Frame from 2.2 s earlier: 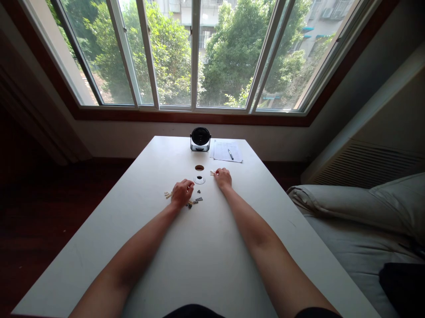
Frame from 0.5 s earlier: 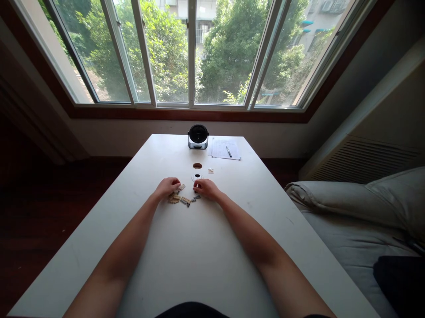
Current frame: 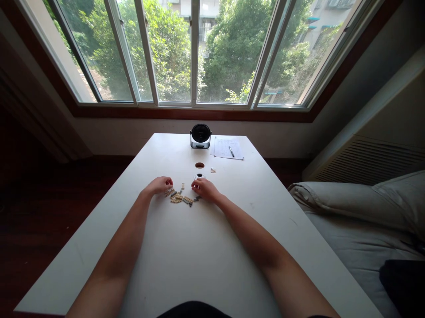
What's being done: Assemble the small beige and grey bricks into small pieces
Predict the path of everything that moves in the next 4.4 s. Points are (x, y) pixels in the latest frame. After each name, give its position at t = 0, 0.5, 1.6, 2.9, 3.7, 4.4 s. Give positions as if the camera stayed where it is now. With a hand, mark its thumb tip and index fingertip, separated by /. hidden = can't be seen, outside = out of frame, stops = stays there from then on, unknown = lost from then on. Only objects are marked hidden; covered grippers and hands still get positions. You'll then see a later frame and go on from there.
small beige brick assembly: hidden hidden (172, 182) (191, 180) stops
left hand: (172, 187)/(172, 187) (167, 190)/(168, 189) (173, 184)/(173, 183) (191, 179)/(192, 183) (190, 181)/(191, 184) (189, 181)/(190, 186)
right hand: (194, 189)/(192, 188) (188, 194)/(181, 189) (189, 192)/(187, 191) (194, 183)/(192, 183) stops

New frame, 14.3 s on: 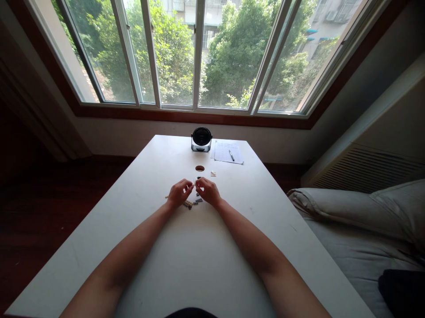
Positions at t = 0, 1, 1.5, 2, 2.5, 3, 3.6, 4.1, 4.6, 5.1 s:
small beige brick assembly: (194, 184) (192, 183) (215, 177) (214, 177) (215, 178) (214, 178) hidden hidden hidden hidden
left hand: (192, 186)/(192, 188) (189, 184)/(191, 185) (189, 185)/(191, 184) (188, 185)/(191, 185) (182, 183)/(183, 183) (175, 190)/(176, 190) (175, 190)/(175, 189) (181, 189)/(181, 188) (184, 189)/(185, 187) (181, 186)/(182, 184)
right hand: (198, 186)/(197, 186) (197, 185)/(194, 186) (217, 178)/(215, 179) (216, 179)/(214, 178) (217, 179)/(216, 178) (216, 178)/(214, 178) (212, 178)/(210, 178) (211, 179)/(209, 179) (211, 179)/(208, 180) (208, 181)/(205, 181)

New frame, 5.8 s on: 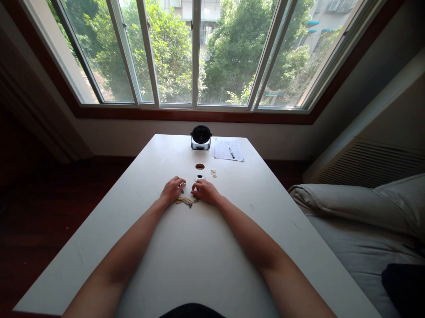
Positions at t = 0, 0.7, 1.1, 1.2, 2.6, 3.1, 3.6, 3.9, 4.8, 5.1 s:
right hand: (193, 193)/(193, 191) (194, 190)/(194, 190) (193, 190)/(194, 190) (193, 189)/(194, 189) (195, 186)/(197, 187) stops

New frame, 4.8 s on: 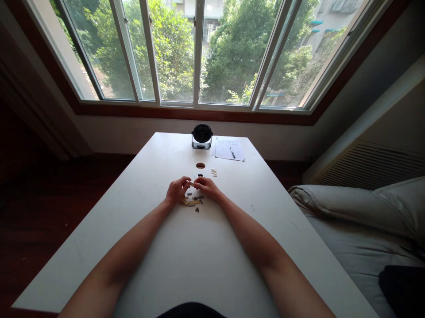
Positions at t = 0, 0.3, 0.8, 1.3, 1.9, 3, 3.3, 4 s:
beige flat brick assembly: (192, 184) (192, 183) (191, 181) (191, 181) (191, 182) (220, 174) stops
right hand: (195, 185)/(195, 186) (194, 184)/(195, 182) (195, 183)/(193, 182) (193, 183)/(193, 178) (193, 184)/(191, 181) (221, 175)/(222, 175) (220, 175)/(220, 175) (221, 175)/(219, 174)

